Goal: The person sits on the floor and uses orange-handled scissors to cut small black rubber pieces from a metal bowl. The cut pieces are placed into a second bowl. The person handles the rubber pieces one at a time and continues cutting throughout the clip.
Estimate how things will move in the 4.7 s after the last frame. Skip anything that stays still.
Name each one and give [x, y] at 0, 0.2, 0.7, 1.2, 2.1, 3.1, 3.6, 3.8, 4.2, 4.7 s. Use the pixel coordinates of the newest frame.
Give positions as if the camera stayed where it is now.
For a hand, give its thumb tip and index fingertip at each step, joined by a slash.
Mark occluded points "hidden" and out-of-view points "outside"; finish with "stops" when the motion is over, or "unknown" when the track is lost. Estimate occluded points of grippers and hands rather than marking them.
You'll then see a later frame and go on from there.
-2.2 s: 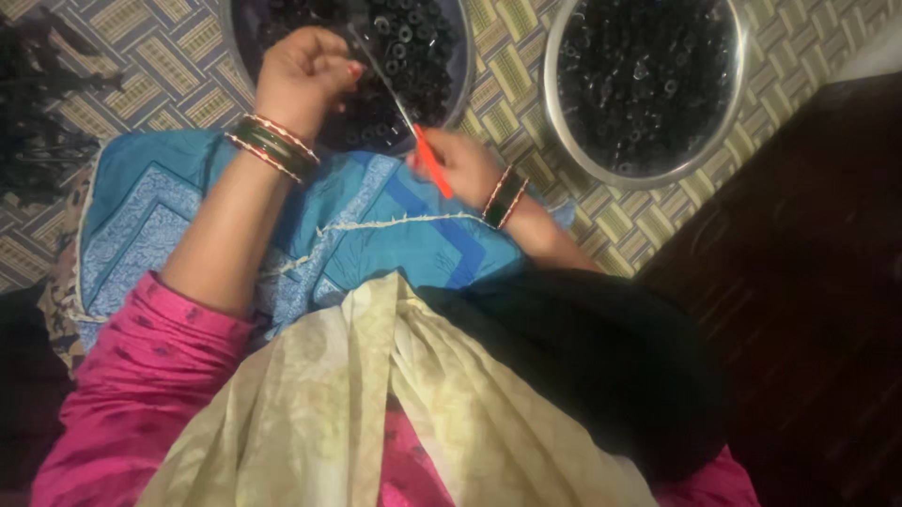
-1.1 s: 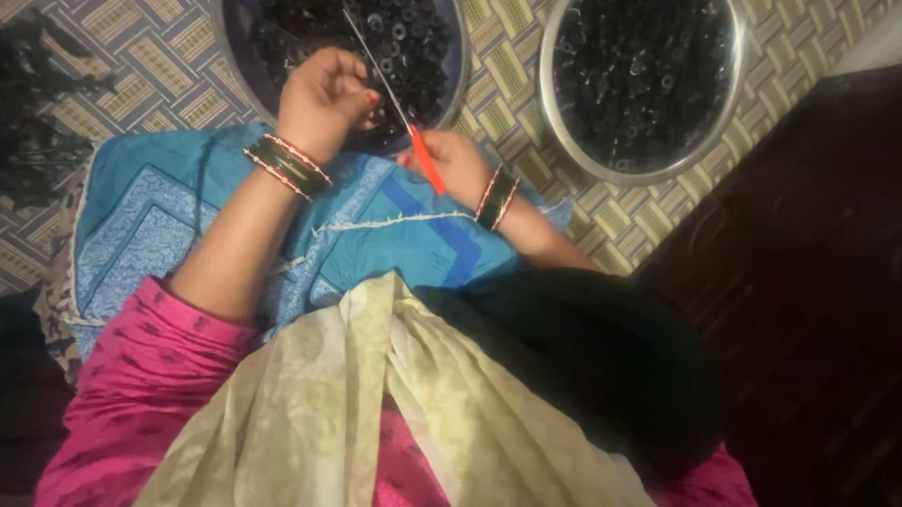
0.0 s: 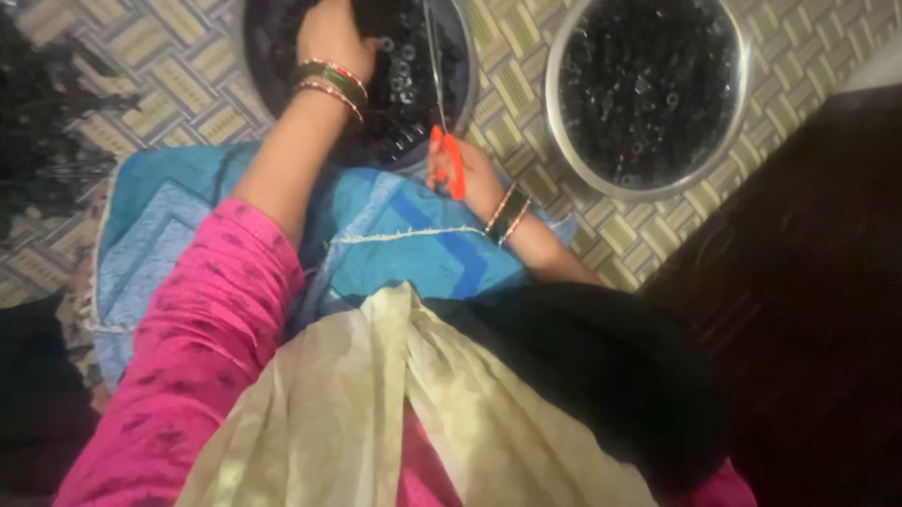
orange-handled scissors: [443, 120] [438, 114] [417, 129] [416, 133] [416, 137] [406, 147] [414, 139] [414, 138] [418, 137] [411, 143]
black rubber ring strip: hidden [353, 34] [360, 49] [363, 73] [375, 93] [353, 100] [374, 119] [360, 105] [349, 71] [362, 85]
left hand: [376, 38]/[348, 9] [365, 47]/[345, 28] [372, 70]/[352, 45] [386, 87]/[369, 65] [389, 119]/[386, 93] [366, 129]/[373, 102] [387, 143]/[383, 112] [375, 130]/[374, 107] [354, 91]/[352, 75] [377, 100]/[365, 86]
right hand: [438, 154]/[431, 155] [433, 154]/[429, 157] [414, 173]/[431, 162] [412, 174]/[426, 171] [417, 178]/[419, 172] [413, 189]/[422, 186] [413, 178]/[427, 169] [414, 172]/[416, 176] [418, 177]/[427, 174] [411, 185]/[421, 185]

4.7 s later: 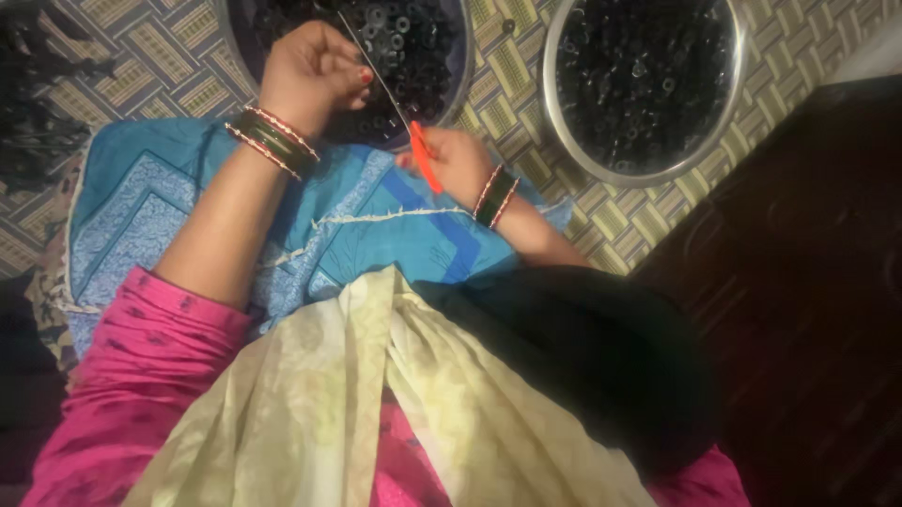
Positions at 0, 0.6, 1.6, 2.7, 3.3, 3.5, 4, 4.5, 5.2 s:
orange-handled scissors: [403, 118] [405, 115] [447, 94] [440, 91] [427, 102] [417, 108] stops
black rubber ring strip: [352, 55] [366, 74] hidden hidden hidden hidden hidden hidden hidden
black rubber ring strip: hidden hidden hidden outside [356, 9] [356, 26] [360, 51] [376, 86] [359, 38]
left hand: [368, 72]/[355, 56] [370, 92]/[363, 68] [388, 59]/[373, 16] [362, 7]/outside [375, 37]/[356, 3] [377, 51]/[361, 29] [382, 79]/[372, 53] [386, 110]/[384, 85] [360, 58]/[353, 40]
right hand: [403, 162]/[413, 163] [412, 160]/[406, 156] [437, 120]/[435, 144] [432, 128]/[427, 135] [415, 145]/[436, 137] [409, 153]/[425, 142] [415, 148]/[416, 148] [412, 145]/[416, 146] [413, 156]/[419, 148]

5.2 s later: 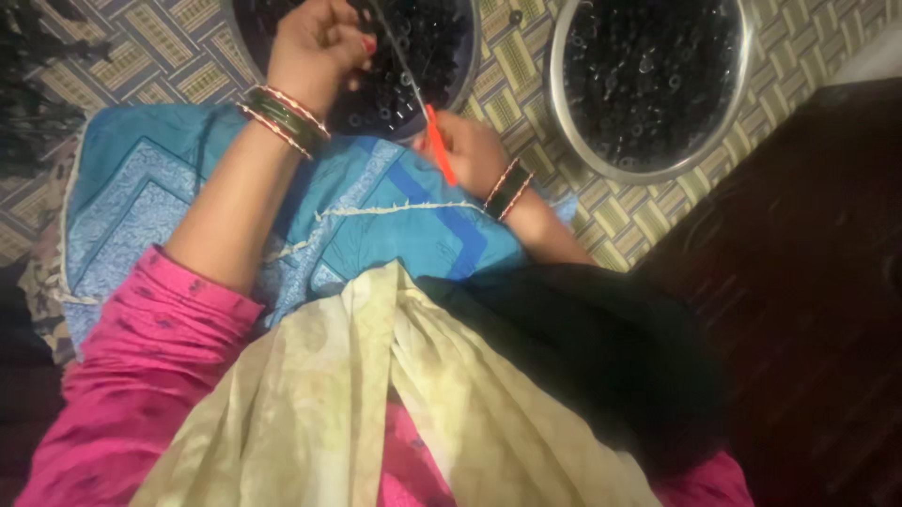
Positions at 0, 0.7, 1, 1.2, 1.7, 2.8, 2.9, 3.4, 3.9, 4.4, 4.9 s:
orange-handled scissors: [423, 104] [419, 106] [419, 105] [436, 90] [433, 84] [443, 90] [430, 105] [418, 104] [418, 109] [422, 103] [438, 95]
black rubber ring strip: [365, 25] [384, 64] [362, 55] hidden hidden hidden hidden hidden hidden hidden hidden
black rubber ring strip: hidden hidden hidden hidden hidden [383, 59] [377, 48] [361, 55] [368, 31] [386, 58] hidden
left hand: [366, 46]/[359, 27] [386, 79]/[378, 58] [358, 63]/[355, 46] unknown
right hand: [419, 148]/[424, 140] [415, 144]/[418, 148] [418, 146]/[421, 146] [434, 135]/[430, 137] [431, 139]/[427, 136] [436, 129]/[445, 126] [426, 145]/[430, 136] [420, 141]/[418, 139] [417, 152]/[431, 141] [422, 144]/[424, 143] [433, 124]/[431, 140]

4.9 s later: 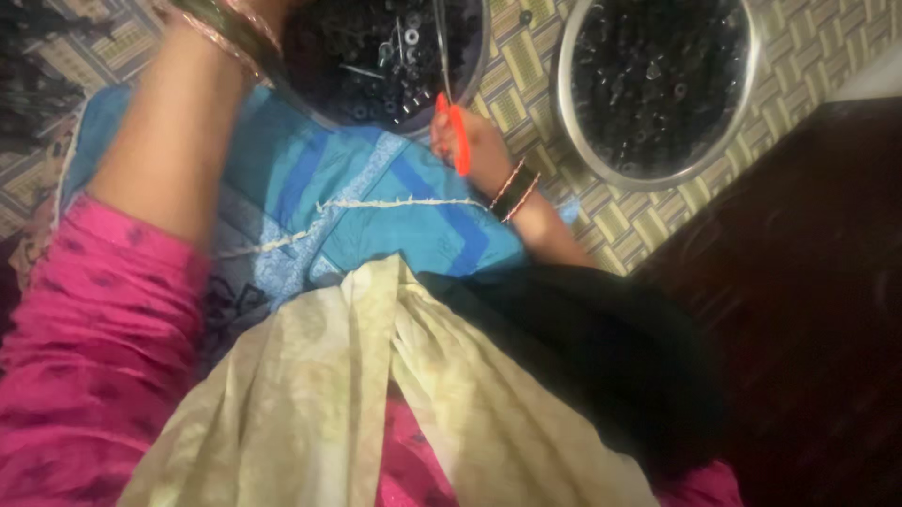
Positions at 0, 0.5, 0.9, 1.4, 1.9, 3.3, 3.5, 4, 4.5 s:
orange-handled scissors: [445, 92] [447, 91] [463, 47] [464, 58] [420, 96] [416, 100] [424, 96] [422, 99] [431, 93]
black rubber ring strip: hidden hidden [400, 80] [405, 86] [362, 25] [367, 41] [382, 59] [380, 57] [359, 14]
left hand: [334, 20]/[334, 7] [322, 20]/[331, 17] [416, 85]/[394, 57] [396, 97]/[395, 67] [384, 44]/[372, 27] [390, 80]/[390, 42] [396, 97]/[398, 63] [389, 97]/[392, 59] [369, 42]/[369, 7]
right hand: [439, 120]/[436, 136] [436, 128]/[439, 134] [436, 73]/[424, 70] [427, 83]/[431, 83] [409, 136]/[433, 120] [418, 145]/[428, 147] [424, 144]/[425, 135] [422, 133]/[419, 139] [425, 135]/[426, 131]

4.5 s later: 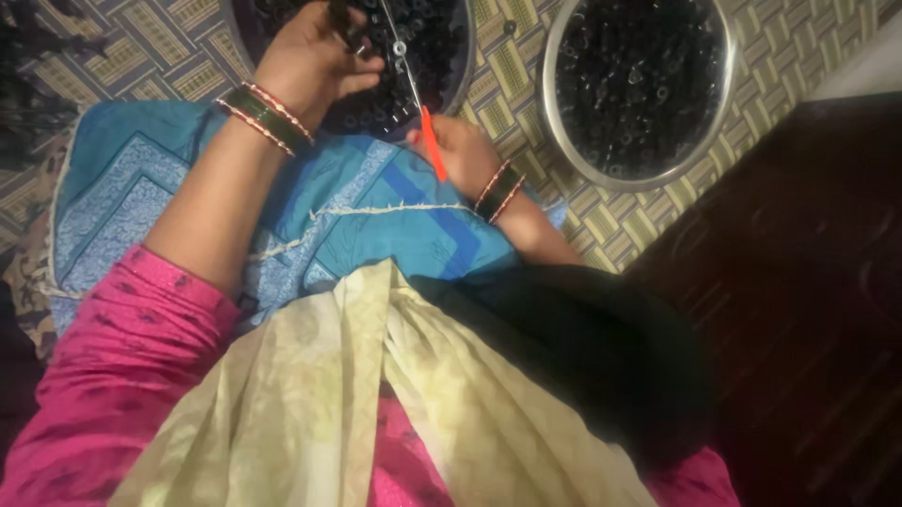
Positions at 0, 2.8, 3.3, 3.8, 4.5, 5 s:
orange-handled scissors: [420, 101] [433, 94] [434, 90] [440, 96] [451, 84] [427, 106]
black rubber ring strip: [348, 27] outside hidden hidden hidden hidden
black rubber ring strip: hidden hidden hidden hidden outside [368, 19]
left hand: [359, 53]/[358, 20] outside unknown
right hand: [415, 142]/[416, 138] [430, 134]/[420, 140] [424, 131]/[420, 134] [427, 132]/[428, 148] [437, 123]/[431, 127] [413, 148]/[436, 134]

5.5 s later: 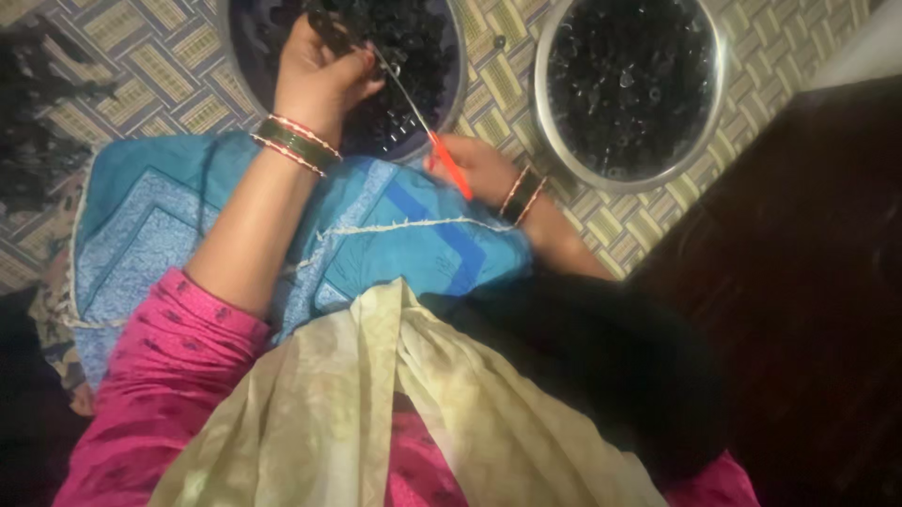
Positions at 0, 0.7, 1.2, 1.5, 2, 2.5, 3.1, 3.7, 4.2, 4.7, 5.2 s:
orange-handled scissors: [423, 124] [421, 130] [418, 133] [416, 130] [423, 128] [430, 139] [500, 198] [408, 129] [405, 134] [409, 128] [407, 124]
black rubber ring strip: [344, 31] [334, 39] [331, 38] [342, 49] [330, 42] [351, 56] [478, 138] [362, 77] [350, 92] [355, 84] [342, 63]
left hand: [368, 52]/[349, 26] [356, 69]/[336, 35] [355, 67]/[328, 27] [364, 83]/[340, 46] [357, 69]/[329, 42] [369, 94]/[354, 55] [485, 164]/[467, 135] [383, 110]/[375, 77] [365, 125]/[365, 90] [369, 113]/[374, 95] [349, 77]/[342, 60]
right hand: [429, 167]/[426, 165] [437, 173]/[441, 179] [434, 178]/[434, 177] [430, 175]/[427, 169] [432, 174]/[432, 171] [448, 183]/[447, 180] [488, 225]/[489, 218] [414, 164]/[414, 167] [407, 171]/[413, 171] [413, 155]/[409, 164] [407, 167]/[415, 162]

